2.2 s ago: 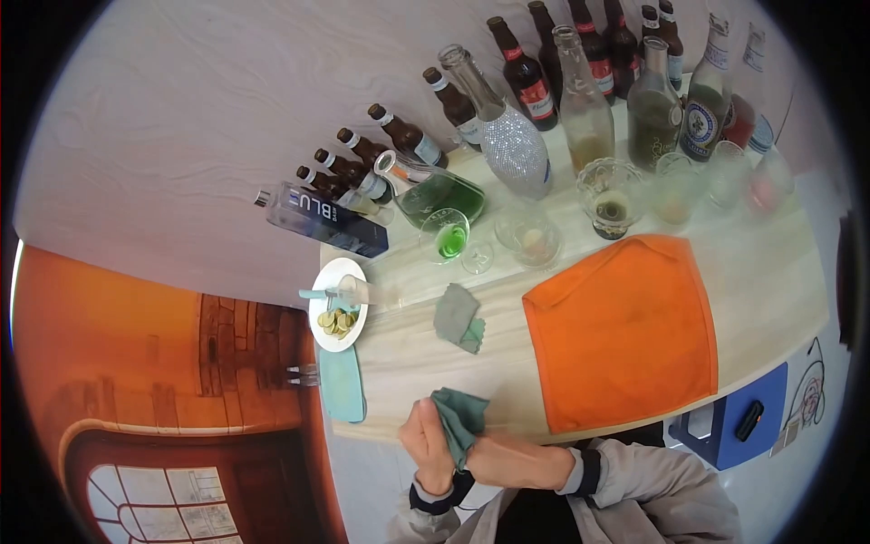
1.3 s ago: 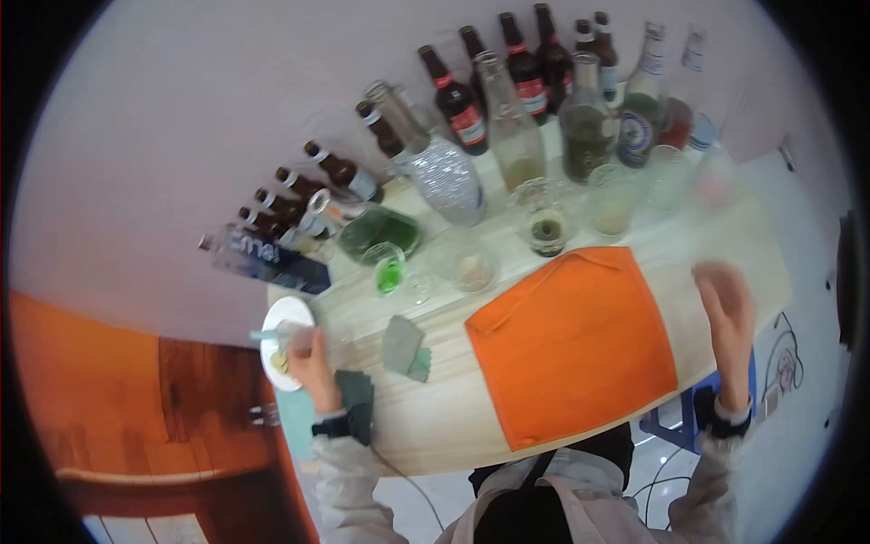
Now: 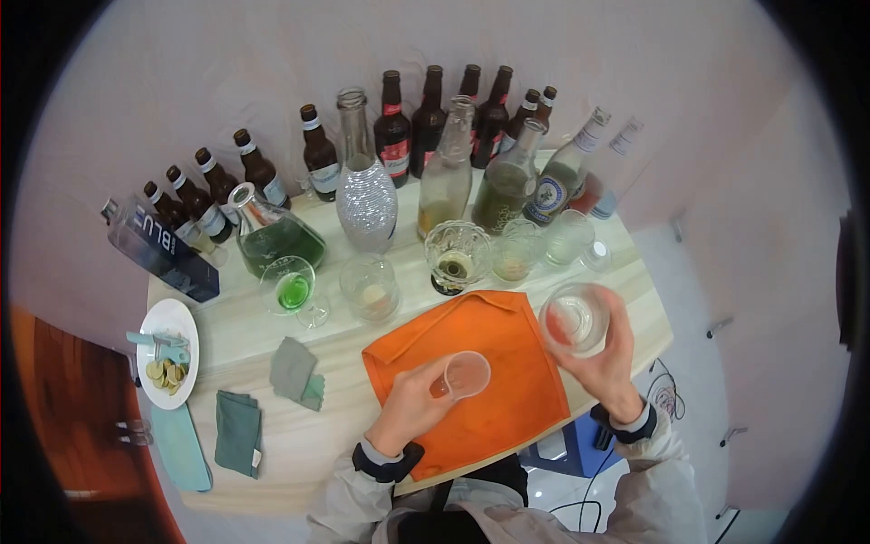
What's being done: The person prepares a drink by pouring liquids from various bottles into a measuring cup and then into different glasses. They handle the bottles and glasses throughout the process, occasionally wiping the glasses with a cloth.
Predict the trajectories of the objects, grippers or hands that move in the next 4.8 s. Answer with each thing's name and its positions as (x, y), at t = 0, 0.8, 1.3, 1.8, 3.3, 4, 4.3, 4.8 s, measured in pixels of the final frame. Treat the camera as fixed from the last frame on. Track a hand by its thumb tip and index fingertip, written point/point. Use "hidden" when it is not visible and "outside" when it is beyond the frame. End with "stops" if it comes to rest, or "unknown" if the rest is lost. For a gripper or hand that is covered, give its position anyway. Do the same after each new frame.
textured clear glass tumbler: (575, 320) (483, 349) (473, 354) (454, 365) (517, 364) (515, 388) (533, 387) (600, 311)
right hand: (552, 345)/(590, 288) (521, 367)/(505, 323) (527, 364)/(495, 344) (514, 373)/(465, 374) (538, 383)/(545, 327) (539, 406)/(528, 367) (542, 411)/(515, 390) (591, 338)/(613, 290)

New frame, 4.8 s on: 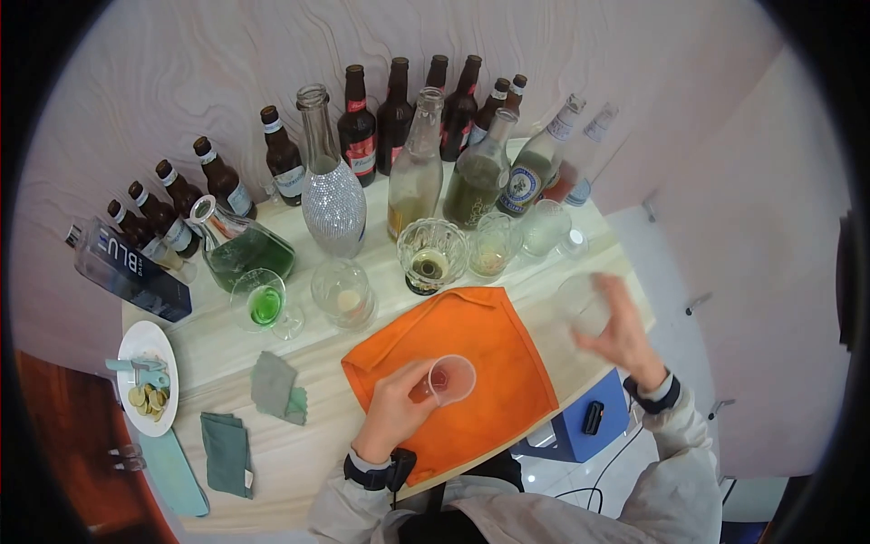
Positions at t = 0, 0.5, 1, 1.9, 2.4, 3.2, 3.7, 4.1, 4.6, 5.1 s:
clear plastic measuring cup: (446, 381) (442, 379) (440, 382) (417, 367) (404, 367) (528, 405) (593, 253) (575, 251) (579, 244) (580, 238)
textured clear glass tumbler: (585, 305) (592, 234) (589, 230) (589, 230) (589, 230) (589, 230) hidden hidden hidden hidden
clear blue-labelled bottle of red liquid: (576, 160) (576, 160) (576, 160) (639, 239) (471, 327) (463, 332) (473, 322) (471, 322) (472, 322) hidden
left hand: (440, 393)/(440, 360) (441, 391)/(441, 366) (447, 392)/(442, 370) (429, 386)/(409, 353) (413, 387)/(395, 357) (507, 430)/(505, 386) (489, 354)/(460, 290) stops
right hand: (575, 330)/(595, 280) (579, 238)/(604, 223) (599, 159)/(631, 151) (705, 145)/(700, 185) (470, 252)/(489, 296) (494, 430)/(513, 381) (579, 281)/(607, 220) (581, 268)/(590, 202) (593, 261)/(592, 193) (593, 256)/(591, 190)

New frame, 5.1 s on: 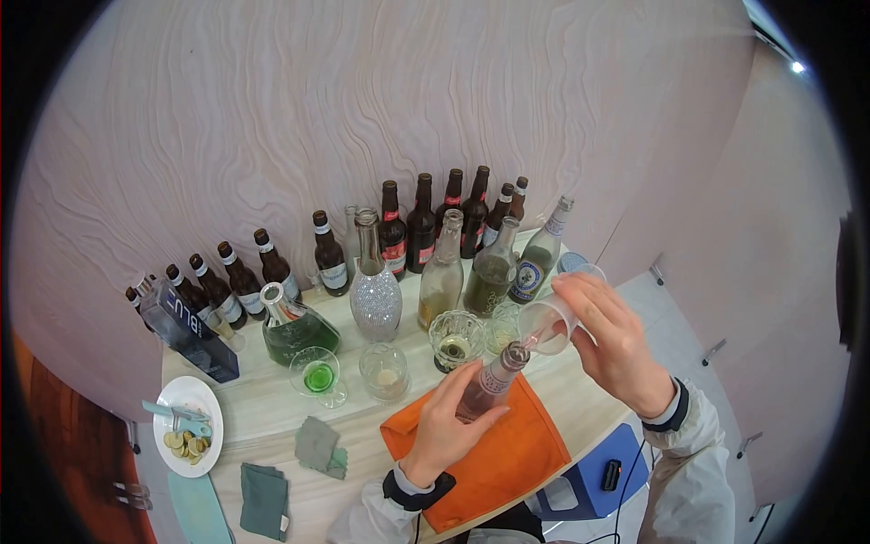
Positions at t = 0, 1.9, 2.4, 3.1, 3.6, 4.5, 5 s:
clear plastic measuring cup: (557, 317) (555, 315) (549, 316) (544, 327) (573, 332) (384, 489) (412, 472)
clear blue-labelled bottle of red liquid: hidden (489, 385) (488, 387) (484, 391) (490, 388) (516, 379) (617, 340)
right hand: (570, 328)/(560, 285) (587, 325)/(558, 286) (557, 339)/(534, 316) (568, 342)/(540, 308) (569, 357)/(580, 315) (528, 441)/(541, 366) (619, 305)/(625, 329)

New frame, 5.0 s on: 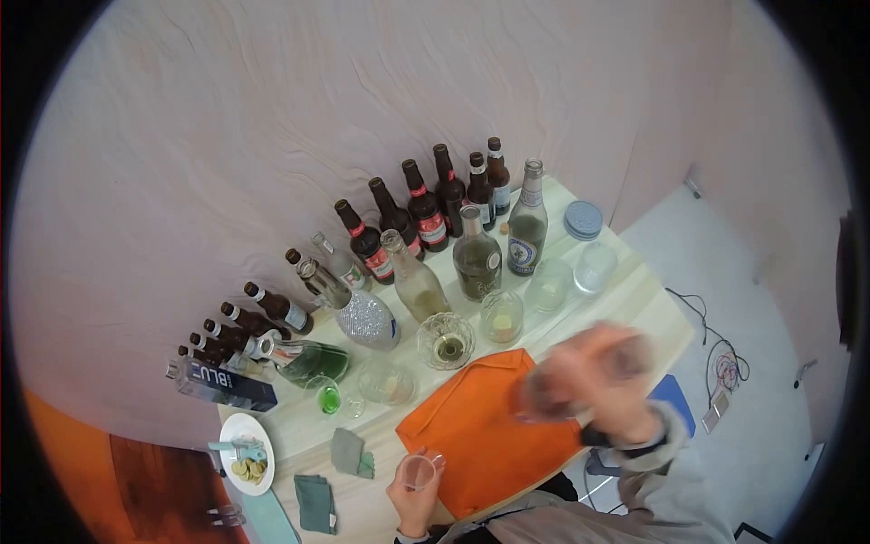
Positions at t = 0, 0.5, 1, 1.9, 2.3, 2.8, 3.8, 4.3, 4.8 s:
clear plastic measuring cup: (419, 473) (419, 475) (420, 475) (419, 473) (421, 471) (429, 467) stops
textured clear glass tumbler: (548, 287) (548, 287) (548, 287) (548, 287) (562, 294) (467, 440) (441, 450) stops
clear blue-labelled bottle of red liquid: (564, 386) (586, 186) (563, 213) stops
right hand: (562, 349)/(572, 376) (596, 102)/(594, 124) (558, 148)/(560, 165) (546, 313)/(579, 276) (547, 316)/(577, 277) (469, 458)/(460, 421) (459, 461)/(417, 468) (467, 461)/(425, 473) (463, 464)/(416, 449)

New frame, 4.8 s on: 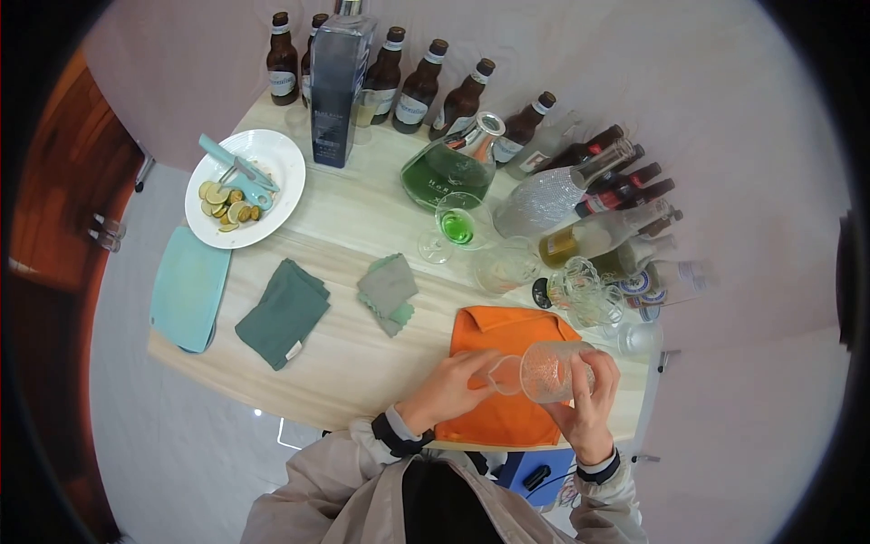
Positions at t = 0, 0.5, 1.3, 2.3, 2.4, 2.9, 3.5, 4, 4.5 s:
clear plastic measuring cup: (502, 375) (497, 376) (484, 375) (472, 371) (472, 370) (477, 371) (484, 369) (491, 381) (545, 400)
textured clear glass tumbler: (555, 371) (546, 380) (569, 386) (633, 324) stops
clear blue-labelled bottle of green liquid: (648, 279) (648, 279) (648, 279) (648, 279) (648, 279) (649, 281) (688, 359) (594, 347) (591, 344)
left hand: (495, 388)/(499, 353) (496, 388)/(496, 354) (495, 385)/(496, 361) (489, 381)/(488, 357) (488, 384)/(487, 359) (493, 385)/(491, 361) (497, 383)/(497, 357) (505, 393)/(508, 360) (553, 419)/(558, 385)
right hand: (544, 395)/(568, 358) (536, 400)/(558, 362) (555, 400)/(583, 369) (621, 324)/(650, 327) (644, 320)/(675, 325) (694, 245)/(681, 255) (734, 333)/(719, 351) (610, 317)/(603, 336) (563, 412)/(606, 378)

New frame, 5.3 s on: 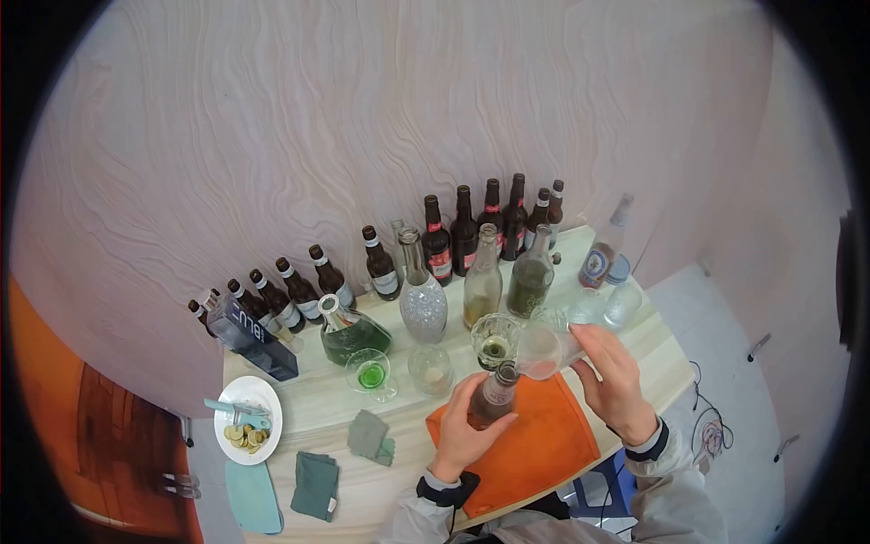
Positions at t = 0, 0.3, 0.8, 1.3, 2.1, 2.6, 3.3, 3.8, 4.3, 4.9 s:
clear plastic measuring cup: (551, 350) (547, 348) (543, 342) (540, 342) (540, 341) (541, 340) (542, 339) (525, 356) (525, 357) (538, 347)
right hand: (575, 364)/(576, 329) (578, 358)/(574, 325) (586, 345)/(574, 314) (594, 342)/(571, 310) (592, 340)/(568, 308) (592, 339)/(566, 307) (588, 336)/(563, 305) (562, 343)/(547, 324) (558, 340)/(546, 322) (575, 358)/(566, 324)

